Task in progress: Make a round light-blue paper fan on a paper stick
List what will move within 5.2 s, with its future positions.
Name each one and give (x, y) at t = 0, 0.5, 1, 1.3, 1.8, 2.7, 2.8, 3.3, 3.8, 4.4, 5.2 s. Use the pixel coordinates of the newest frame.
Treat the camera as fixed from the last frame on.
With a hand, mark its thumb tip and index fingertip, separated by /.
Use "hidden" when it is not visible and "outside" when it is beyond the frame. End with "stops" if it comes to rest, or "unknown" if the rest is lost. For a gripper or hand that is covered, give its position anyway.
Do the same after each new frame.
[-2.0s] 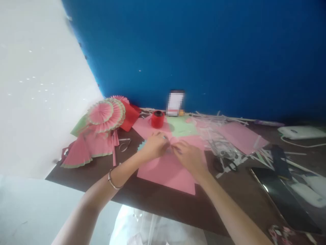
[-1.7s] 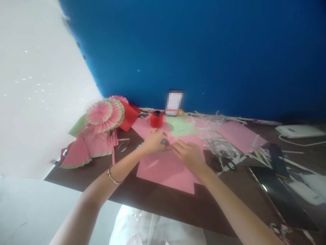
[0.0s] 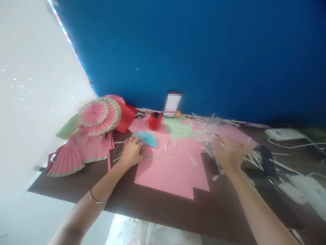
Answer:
light-blue pleated paper fan: (146, 139) (146, 139) (147, 139) (148, 139) (150, 139) (153, 136) stops
thin pale-green paper stick: (117, 159) (116, 159) hidden hidden hidden hidden hidden hidden (129, 171) (135, 165) (137, 166)
curled white paper strip: (210, 146) (207, 140) (207, 140) (207, 140) (207, 140) hidden hidden hidden hidden hidden hidden
left hand: (143, 148)/(145, 144) (140, 146)/(142, 143) (143, 145)/(143, 143) (144, 145)/(144, 145) (148, 146)/(148, 146) (150, 146)/(150, 146) stops
right hand: (215, 139)/(217, 148) (168, 155)/(168, 154) (172, 155)/(169, 153) (158, 149)/(155, 144) (153, 143)/(150, 145) (155, 143)/(154, 145) stops

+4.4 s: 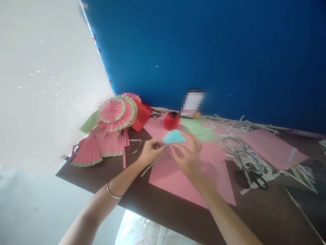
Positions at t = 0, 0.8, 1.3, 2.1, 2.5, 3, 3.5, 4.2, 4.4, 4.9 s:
light-blue pleated paper fan: (174, 137) (173, 137) (173, 137) (173, 137) (173, 137) (172, 137) (172, 137) (172, 140) (173, 144) (175, 146)
thin pale-green paper stick: (170, 159) (170, 159) (170, 159) (170, 159) (170, 159) (170, 159) (182, 161) (180, 153) (181, 154) (181, 156)
left hand: (168, 146)/(166, 147) (168, 146)/(166, 147) (168, 147)/(166, 147) (167, 147)/(167, 147) (168, 147)/(167, 148) (168, 146)/(166, 147) (167, 145)/(164, 145) (166, 148)/(166, 148) (166, 151)/(169, 151) (167, 153)/(170, 154)
right hand: (173, 146)/(172, 145) (173, 145)/(171, 145) (173, 146)/(172, 145) (172, 146)/(172, 147) (173, 146)/(171, 148) (192, 137)/(191, 139) (195, 152)/(192, 154) (189, 159)/(180, 154) (187, 158)/(179, 154) (185, 158)/(179, 158)

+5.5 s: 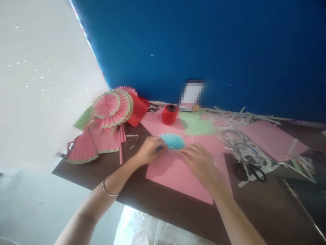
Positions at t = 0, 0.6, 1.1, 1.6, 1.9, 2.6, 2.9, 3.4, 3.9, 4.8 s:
light-blue pleated paper fan: (172, 142) (171, 142) (172, 142) (172, 142) (172, 142) (172, 143) (171, 143) (172, 144) (168, 141) (173, 135)
thin pale-green paper stick: (177, 151) (177, 151) (177, 151) (178, 151) (177, 151) (178, 152) (179, 152) (179, 151) (179, 149) (190, 145)
thin pale-green paper stick: hidden hidden hidden hidden hidden hidden hidden hidden (143, 176) (152, 163)
left hand: (166, 148)/(167, 150) (165, 149)/(166, 150) (166, 149)/(167, 150) (168, 151)/(171, 147) (168, 150)/(171, 149) (168, 149)/(169, 149) (166, 148)/(168, 150) (168, 150)/(170, 149) (166, 148)/(171, 149) (164, 143)/(159, 129)
right hand: (183, 152)/(178, 153) (181, 151)/(181, 153) (181, 152)/(180, 152) (181, 153)/(179, 153) (181, 154)/(178, 153) (184, 154)/(179, 154) (182, 153)/(181, 152) (185, 156)/(179, 155) (184, 156)/(176, 152) (194, 152)/(188, 145)

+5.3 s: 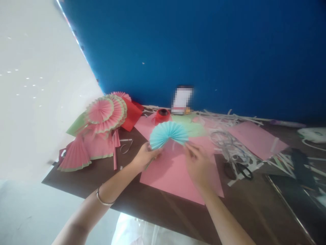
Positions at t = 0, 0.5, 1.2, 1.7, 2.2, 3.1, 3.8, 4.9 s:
light-blue pleated paper fan: (169, 134) (166, 131) (178, 137) (179, 137) (180, 136) (184, 137) (187, 139) (184, 135)
thin pale-green paper stick: (184, 146) (173, 155) (167, 158) (166, 163) (168, 160) (169, 158) (169, 158) (169, 143)
thin pale-green paper stick: (151, 160) (157, 154) (165, 158) (164, 163) (166, 160) (166, 158) (167, 158) (165, 143)
left hand: (163, 149)/(160, 146) (164, 148)/(162, 141) (168, 152)/(166, 161) (169, 154)/(170, 159) (171, 159)/(171, 160) (170, 154)/(167, 158) (172, 160)/(171, 161) (161, 149)/(165, 144)
right hand: (185, 149)/(183, 144) (173, 151)/(177, 149) (168, 155)/(167, 153) (169, 155)/(169, 152) (172, 153)/(171, 151) (174, 152)/(174, 151) (173, 153)/(177, 156) (184, 146)/(182, 145)

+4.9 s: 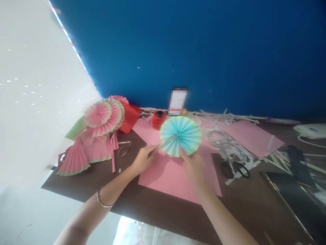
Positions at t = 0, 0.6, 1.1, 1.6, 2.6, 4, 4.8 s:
light-blue pleated paper fan: (180, 136) (181, 137) (181, 137) (185, 140) (181, 138) (175, 152) (175, 152)
thin pale-green paper stick: (166, 144) (165, 145) (164, 160) (169, 154) (174, 165) (162, 169) (163, 161)
thin pale-green paper stick: (162, 144) (163, 145) (159, 145) (166, 150) (157, 143) (156, 152) (162, 158)
left hand: (158, 150)/(162, 146) (158, 150)/(163, 146) (158, 148)/(162, 147) (160, 155)/(167, 150) (152, 148)/(157, 146) (150, 155)/(156, 155) (159, 165)/(158, 166)
right hand: (180, 147)/(179, 146) (181, 147)/(180, 145) (184, 146)/(183, 144) (175, 150)/(175, 144) (189, 146)/(194, 137) (173, 155)/(174, 154) (172, 155)/(173, 153)

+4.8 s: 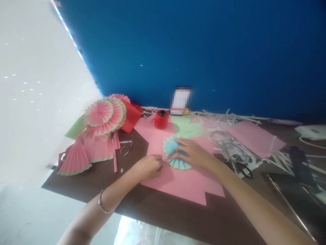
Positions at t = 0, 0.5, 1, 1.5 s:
light-blue pleated paper fan: (178, 152) (178, 151) (182, 147) (179, 156)
thin pale-green paper stick: (166, 161) (167, 155) (165, 150) (165, 154)
thin pale-green paper stick: (164, 158) (164, 155) (163, 149) (163, 153)
left hand: (161, 165)/(160, 166) (156, 159)/(159, 157) (150, 153)/(158, 150) (152, 155)/(158, 156)
right hand: (175, 155)/(176, 153) (181, 153)/(177, 155) (190, 151)/(188, 147) (182, 161)/(179, 159)

